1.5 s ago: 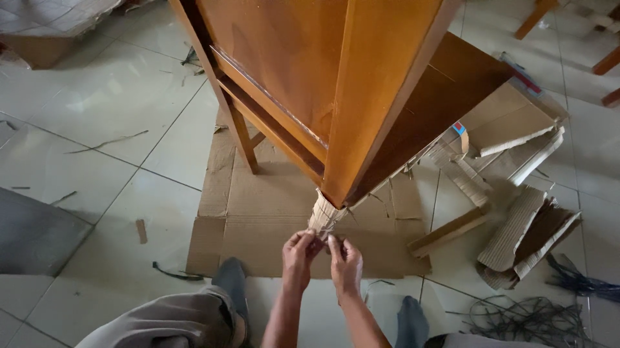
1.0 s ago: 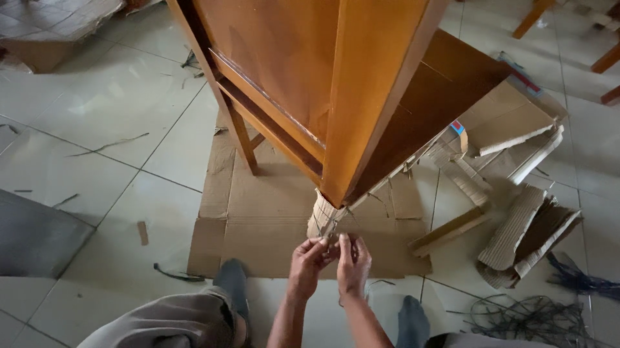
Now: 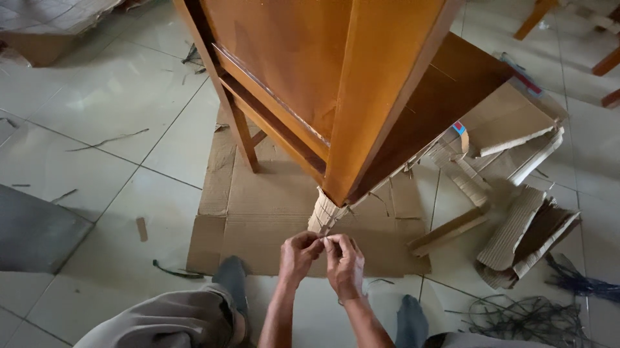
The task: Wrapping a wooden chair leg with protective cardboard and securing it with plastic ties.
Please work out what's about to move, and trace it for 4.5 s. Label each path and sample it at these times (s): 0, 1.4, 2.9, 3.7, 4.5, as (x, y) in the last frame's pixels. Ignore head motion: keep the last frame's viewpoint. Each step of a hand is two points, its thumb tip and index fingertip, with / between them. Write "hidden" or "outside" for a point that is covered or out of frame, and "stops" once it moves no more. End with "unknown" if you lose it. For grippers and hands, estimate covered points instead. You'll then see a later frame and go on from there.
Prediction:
left hand: (323, 241)/(323, 240) (305, 229)/(317, 232) (319, 245)/(321, 232) (308, 233)/(306, 233) (307, 227)/(311, 230)
right hand: (326, 242)/(327, 242) (326, 244)/(327, 239) (327, 245)/(325, 238) (337, 238)/(341, 234) (334, 248)/(334, 239)

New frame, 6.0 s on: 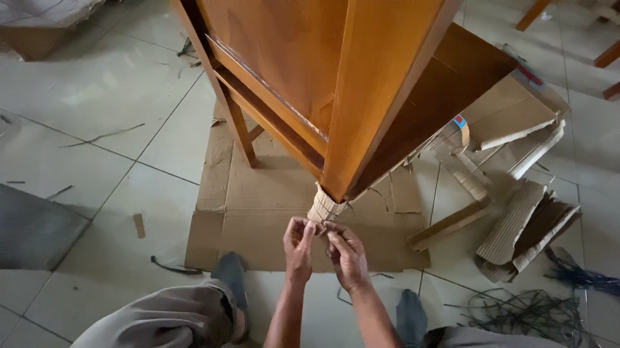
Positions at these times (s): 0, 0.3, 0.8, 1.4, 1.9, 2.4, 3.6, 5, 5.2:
right hand: (331, 237)/(326, 226) (327, 237)/(323, 223) (322, 229)/(323, 224) (326, 231)/(329, 226) (325, 231)/(327, 225) (323, 229)/(324, 226) (326, 227)/(323, 226) (326, 243)/(325, 246) (326, 249)/(327, 253)

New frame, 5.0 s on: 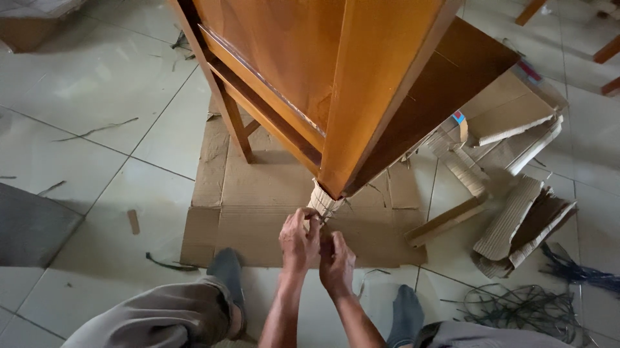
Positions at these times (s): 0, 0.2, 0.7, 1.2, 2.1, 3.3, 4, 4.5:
left hand: (314, 218)/(312, 215) (313, 219)/(312, 214) (325, 224)/(314, 218) (324, 226)/(321, 222) (342, 275)/(339, 279) (373, 311)/(369, 311) (378, 306)/(382, 308) (389, 303)/(388, 308)
right hand: (324, 241)/(323, 244) (325, 247)/(325, 251) (321, 260)/(323, 265) (322, 262)/(325, 267) (346, 270)/(347, 274) (449, 311)/(457, 308) (429, 299)/(433, 289) (465, 316)/(473, 310)

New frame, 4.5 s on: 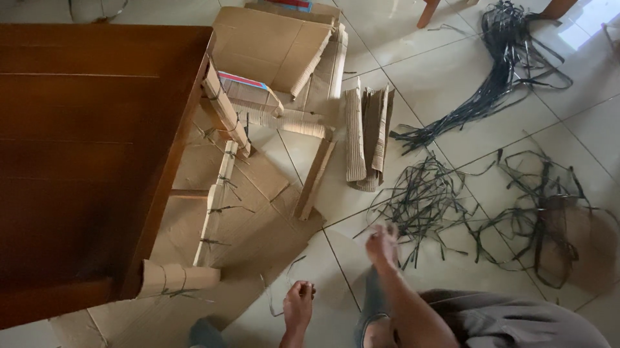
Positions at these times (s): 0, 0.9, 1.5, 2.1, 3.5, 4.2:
black plastic tie: (370, 228) (354, 247) (321, 262) (310, 273) (298, 263) (259, 296)
left hand: (309, 285)/(313, 288) (311, 282)/(315, 287) (307, 280)/(312, 283) (301, 279)/(306, 279) (286, 272)/(293, 282) (244, 291)/(251, 298)
right hand: (372, 237)/(376, 225) (358, 249)/(356, 247) (311, 285)/(307, 278) (306, 304)/(302, 296) (301, 256)/(300, 255) (265, 301)/(258, 299)

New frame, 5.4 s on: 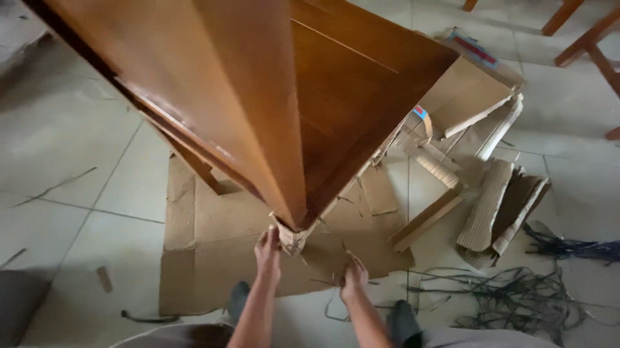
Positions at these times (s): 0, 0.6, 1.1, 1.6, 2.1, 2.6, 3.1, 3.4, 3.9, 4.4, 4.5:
black plastic tie: (334, 282) (309, 252) (307, 257) (307, 256) (299, 269) (297, 266) (295, 269) (295, 264) stops
left hand: (273, 228)/(280, 229) (294, 247)/(290, 233) (278, 254)/(277, 252) (290, 265)/(288, 266) (296, 269)/(299, 271) (294, 269)/(298, 268) (293, 273)/(296, 270) (294, 274)/(297, 273) (289, 278)/(292, 270) (292, 271)/(289, 270) (291, 268)/(289, 272)
right hand: (350, 253)/(346, 261) (313, 241)/(314, 241) (319, 263)/(319, 265) (314, 267)/(314, 266) (305, 275)/(305, 274) (298, 281)/(296, 279) (299, 288)/(296, 279) (296, 268)/(296, 262) (297, 265)/(298, 260) (300, 272)/(294, 265) (298, 270)/(294, 265)

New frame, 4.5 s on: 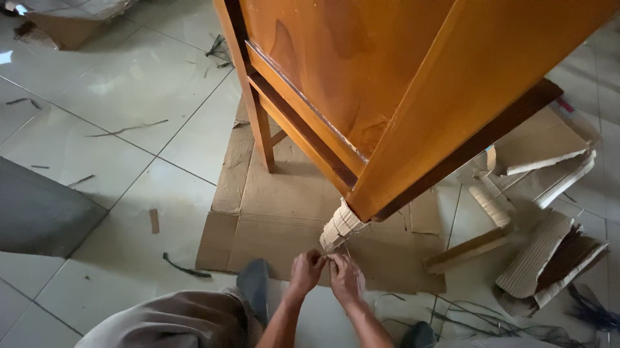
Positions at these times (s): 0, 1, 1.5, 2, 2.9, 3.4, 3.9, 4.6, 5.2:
left hand: (324, 258)/(320, 262) (324, 252)/(327, 254) (323, 257)/(327, 254) (323, 258)/(326, 259) (314, 239)/(313, 241) (309, 238)/(309, 242) (321, 257)/(322, 258) (330, 260)/(333, 260) (328, 267)/(329, 262)
right hand: (331, 262)/(328, 256) (331, 257)/(330, 259) (331, 260)/(331, 256) (330, 262)/(328, 260) (342, 252)/(343, 246) (346, 257)/(349, 254) (336, 268)/(337, 268) (337, 255)/(335, 259) (333, 251)/(340, 253)

